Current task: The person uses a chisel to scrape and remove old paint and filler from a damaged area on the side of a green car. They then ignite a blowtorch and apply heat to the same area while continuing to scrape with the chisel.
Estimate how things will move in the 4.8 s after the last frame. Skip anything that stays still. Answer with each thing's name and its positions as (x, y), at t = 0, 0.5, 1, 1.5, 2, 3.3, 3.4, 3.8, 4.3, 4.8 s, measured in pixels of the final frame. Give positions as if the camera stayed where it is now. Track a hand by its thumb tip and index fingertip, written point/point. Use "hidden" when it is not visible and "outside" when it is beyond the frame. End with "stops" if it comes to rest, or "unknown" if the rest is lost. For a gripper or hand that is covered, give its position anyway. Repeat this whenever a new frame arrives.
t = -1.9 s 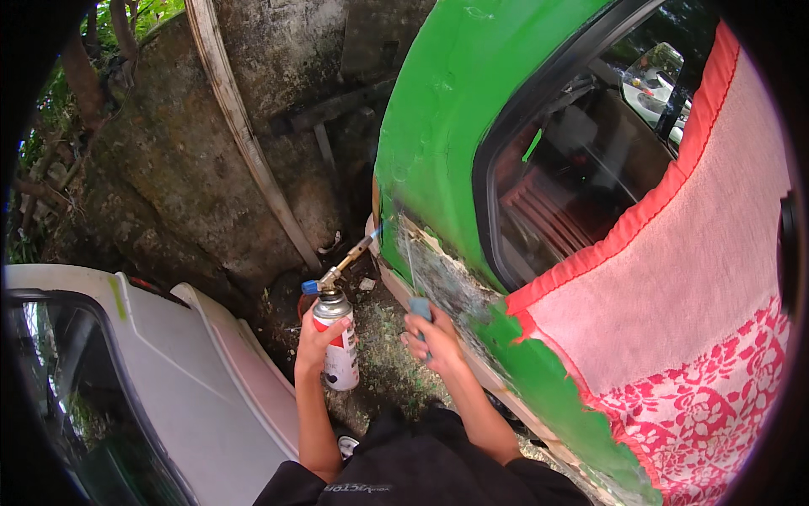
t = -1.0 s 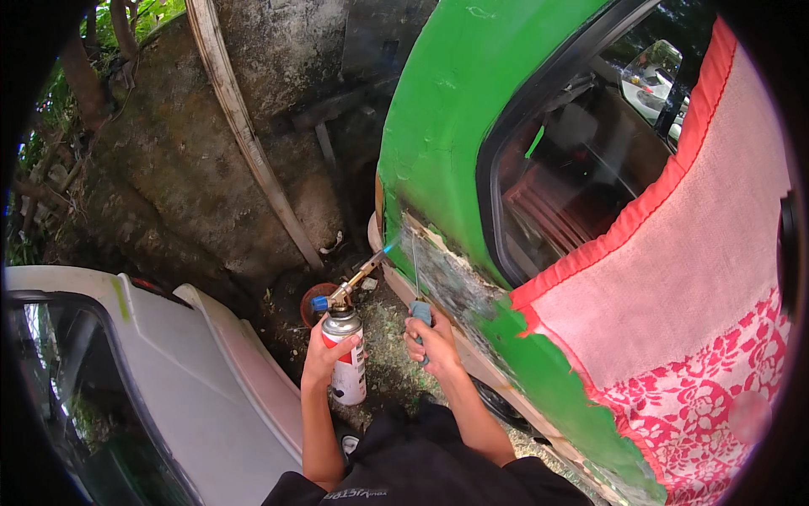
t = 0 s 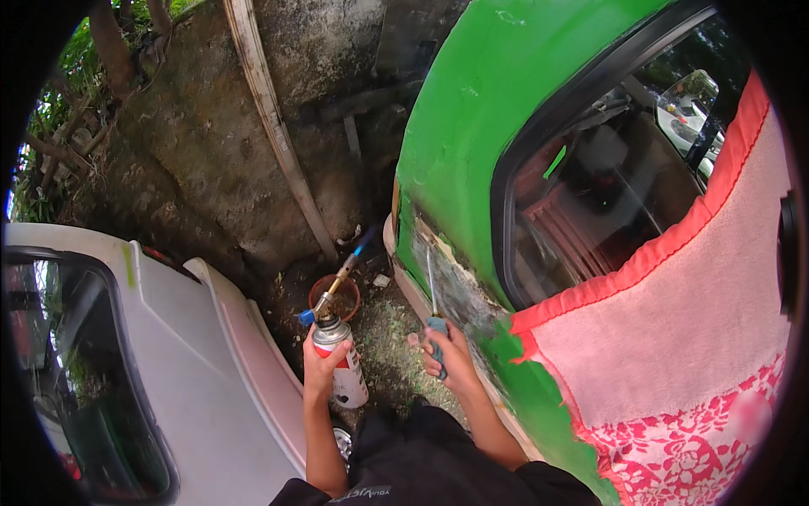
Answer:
blowtorch with red and white gas canister: (334, 342) (340, 340) (371, 341) (372, 349) (373, 346) (365, 338) (367, 336) (370, 341) (374, 343) (375, 336)
chisel with gray-blue handle: (436, 319) (444, 338) (452, 345) (453, 343) (452, 341) (449, 344) (442, 338) (451, 346) (458, 346) (444, 323)
left hand: (351, 342)/(339, 327) (360, 341)/(347, 329) (385, 354)/(384, 336) (389, 357)/(384, 338) (391, 355)/(385, 331) (380, 347)/(377, 328) (381, 347)/(379, 329) (383, 350)/(382, 334) stops
right hand: (431, 327)/(427, 327) (452, 339)/(434, 346) (460, 351)/(441, 357) (457, 345)/(441, 353) (457, 343)/(441, 353) (451, 348)/(434, 355) (449, 344)/(432, 352) (455, 348)/(439, 356) (458, 347)/(443, 356) (457, 330)/(441, 342)

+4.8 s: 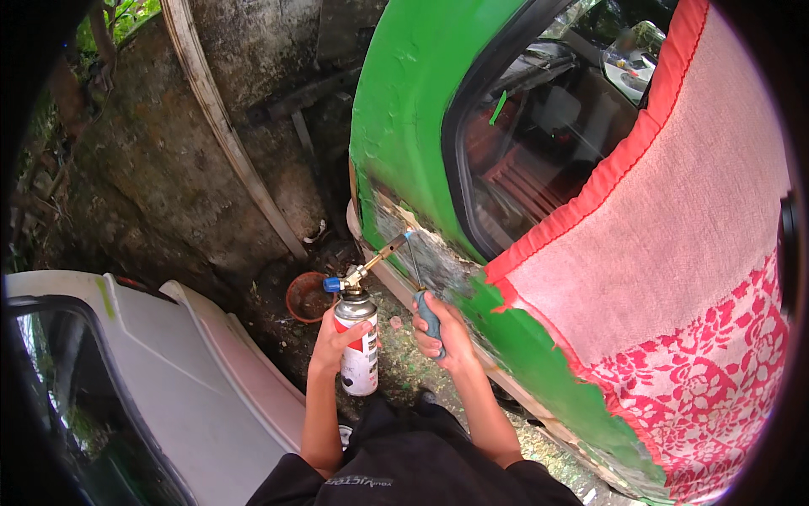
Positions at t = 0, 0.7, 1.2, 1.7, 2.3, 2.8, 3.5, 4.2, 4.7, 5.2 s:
blowtorch with red and white gas canister: (355, 319) (351, 324) (353, 320) (343, 329) (343, 332) (345, 329) (346, 324) (348, 319) (345, 316) (341, 318)
chisel with gray-blue handle: (421, 293) (438, 308) (421, 289) (437, 310) (433, 311) (419, 302) (424, 307) (409, 293) (414, 297) (416, 302)
left hand: (370, 328)/(366, 314) (366, 330)/(361, 311) (367, 327)/(364, 314) (357, 332)/(353, 319) (357, 335)/(356, 325) (359, 333)/(354, 317) (360, 326)/(358, 318) (361, 324)/(359, 314) (358, 318)/(358, 312) (355, 320)/(355, 313)
right hand: (435, 298)/(421, 312) (450, 312)/(434, 324) (432, 296)/(420, 309) (443, 309)/(430, 322) (438, 308)/(425, 320) (429, 303)/(416, 315) (426, 306)/(415, 318) (418, 300)/(405, 311) stops

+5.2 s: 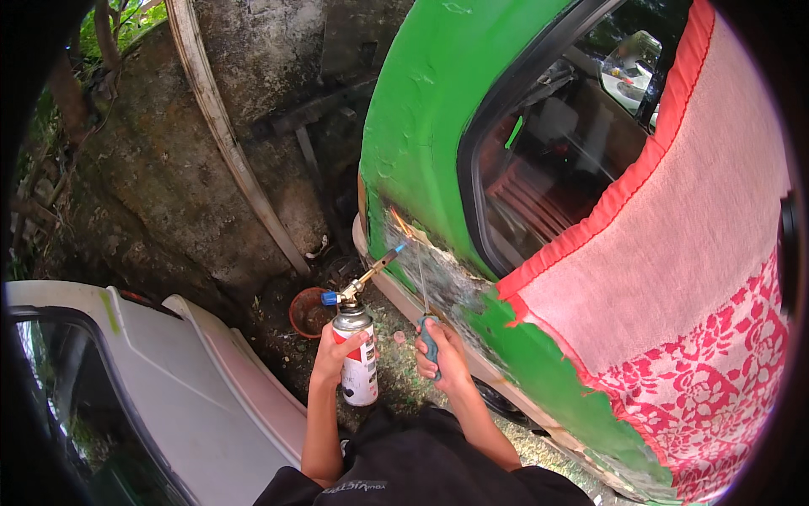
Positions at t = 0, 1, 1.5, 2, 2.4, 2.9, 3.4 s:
blowtorch with red and white gas canister: (353, 331) (350, 333) (346, 332) (346, 332) (345, 328) (342, 323) (332, 320)
chisel with gray-blue handle: (426, 315) (413, 302) (410, 296) (413, 300) (412, 302) (402, 297) (403, 296)
left hand: (367, 334)/(366, 326) (362, 335)/(363, 328) (360, 337)/(359, 329) (360, 336)/(359, 327) (357, 330)/(359, 325) (354, 326)/(356, 321) (343, 321)/(346, 318)
right hand: (428, 316)/(417, 327) (421, 308)/(410, 319) (417, 304)/(408, 314) (417, 307)/(409, 318) (415, 306)/(406, 317) (409, 302)/(398, 312) (410, 302)/(397, 313)

